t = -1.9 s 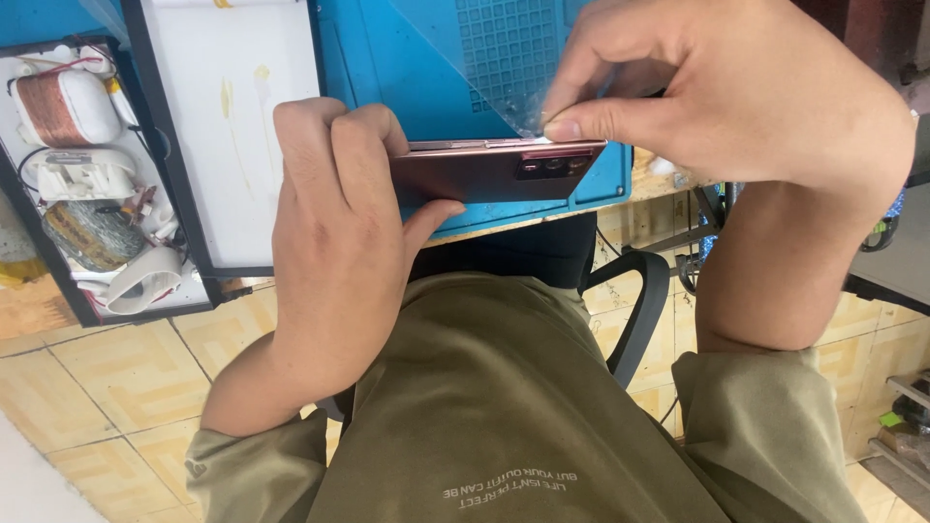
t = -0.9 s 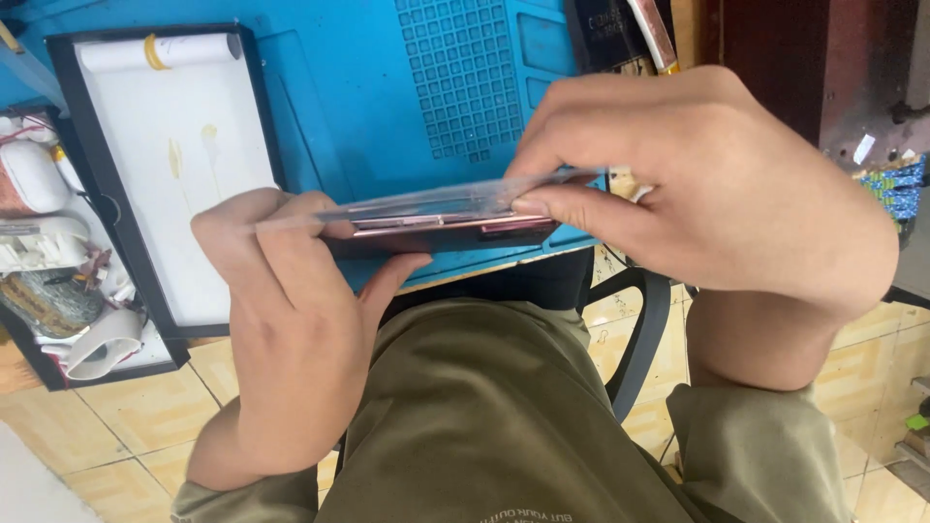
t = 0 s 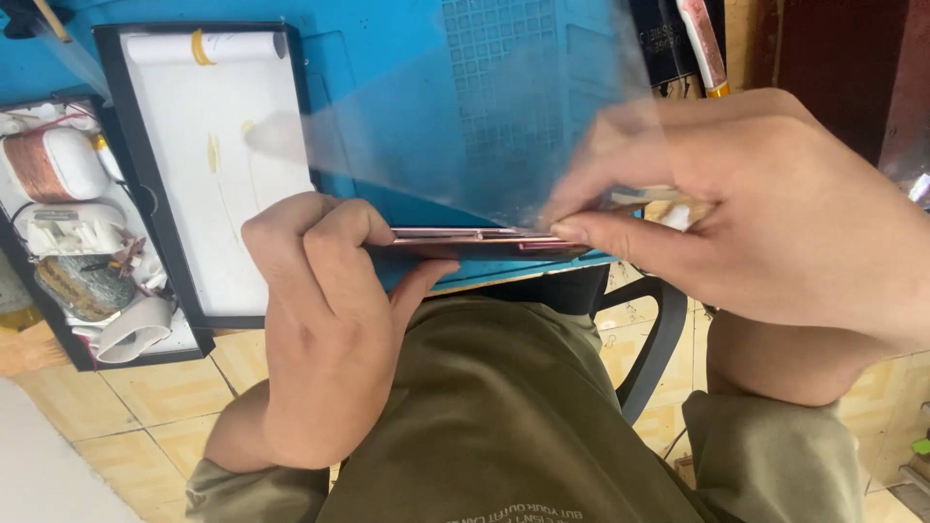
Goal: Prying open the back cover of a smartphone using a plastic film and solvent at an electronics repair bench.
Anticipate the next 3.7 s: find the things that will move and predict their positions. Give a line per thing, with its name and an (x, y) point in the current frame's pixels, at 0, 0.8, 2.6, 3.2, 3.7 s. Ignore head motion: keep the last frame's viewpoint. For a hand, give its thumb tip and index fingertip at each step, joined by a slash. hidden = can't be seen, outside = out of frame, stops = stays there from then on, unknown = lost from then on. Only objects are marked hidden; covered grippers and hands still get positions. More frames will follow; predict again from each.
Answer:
bronze smartphone: (462, 244) (476, 254) (472, 267) (480, 273) (481, 280)
clear plastic film: (472, 109) (523, 184) (497, 151) (506, 169) (507, 173)
small solvent bottle with yellow band: hidden hidden (856, 191) (714, 378) (702, 359)
left hand: (450, 235)/(363, 226) (452, 244)/(368, 213) (465, 275)/(369, 264) (431, 252)/(374, 275) (439, 253)/(374, 274)
right hand: (561, 238)/(546, 231) (562, 250)/(544, 225) (779, 226)/outside (684, 395)/(663, 306) (675, 372)/(658, 291)

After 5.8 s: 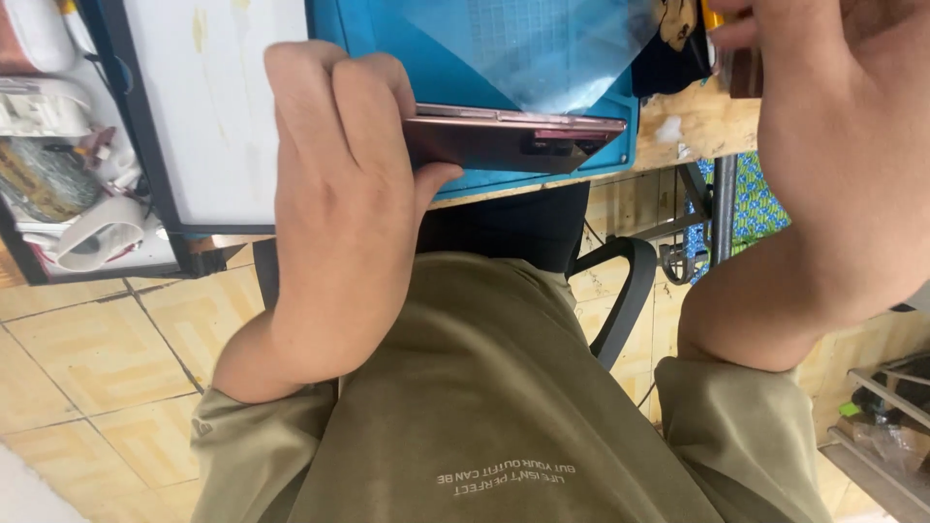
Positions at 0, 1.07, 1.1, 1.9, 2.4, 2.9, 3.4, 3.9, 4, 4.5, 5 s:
clear plastic film: (530, 41) (541, 53) (542, 51) (549, 44) (531, 42) (578, 44) (484, 13) (532, 15) (532, 16) (558, 24) (491, 13)
left hand: (477, 160)/(384, 116) (468, 152)/(388, 111) (468, 152)/(388, 111) (471, 147)/(383, 112) (468, 146)/(382, 110) (468, 133)/(382, 117) (456, 147)/(396, 104) stops
right hand: outside/(754, 11) (563, 94)/(578, 80) (563, 94)/(578, 79) (565, 95)/(585, 77) (570, 99)/(594, 75) (578, 116)/(596, 77) (577, 101)/(581, 104) (591, 103)/(596, 98) (593, 105)/(598, 101) (602, 108)/(605, 106) (598, 102)/(596, 107)

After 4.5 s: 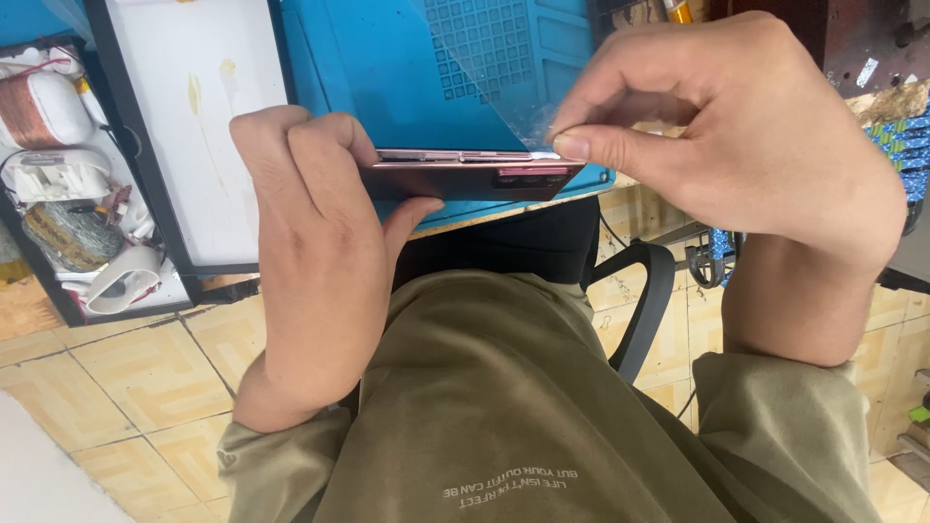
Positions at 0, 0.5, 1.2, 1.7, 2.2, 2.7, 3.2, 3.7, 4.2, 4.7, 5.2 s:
bronze smartphone: (456, 176) (455, 173) (456, 172) (457, 184) (453, 175) (479, 184) (516, 208) (508, 216) (517, 231) (507, 229) (498, 232)
clear plastic film: (516, 65) (450, 63) (459, 60) outside outside stops
left hand: (434, 178)/(355, 162) (430, 182)/(357, 161) (429, 183)/(357, 163) (425, 214)/(385, 142) (424, 218)/(403, 133) (475, 278)/(419, 164) (522, 328)/(446, 222) (510, 343)/(440, 212) (521, 344)/(458, 210) (516, 335)/(456, 214) (517, 336)/(454, 218)
right hand: (557, 145)/(561, 142) (553, 140)/(551, 144) (562, 137)/(567, 134) outside (605, 191)/(661, 107) (530, 298)/(479, 213) (562, 238)/(499, 164) (559, 261)/(489, 183) (562, 307)/(480, 263) (556, 292)/(473, 236) (543, 278)/(469, 221)

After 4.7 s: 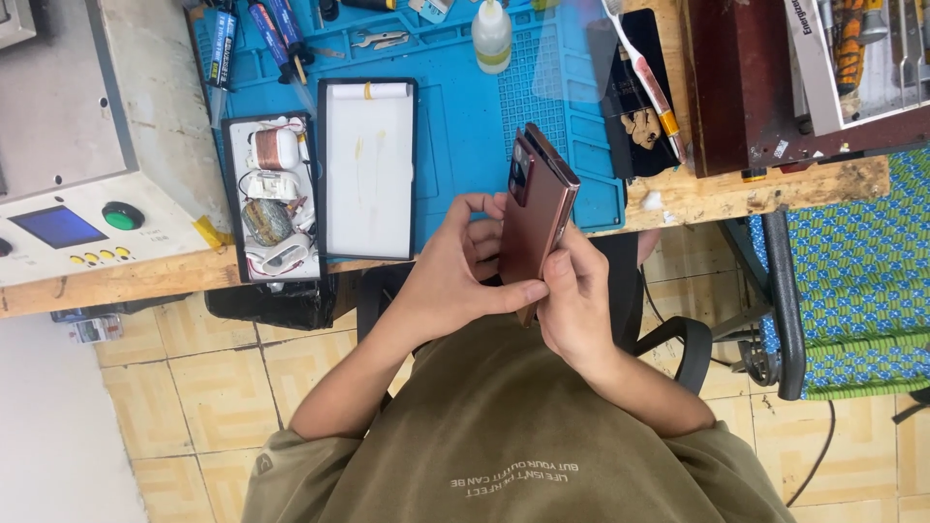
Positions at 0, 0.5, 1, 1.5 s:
right hand: (562, 244)/(514, 215) (556, 239)/(513, 208) (552, 237)/(517, 197) (555, 239)/(524, 202)

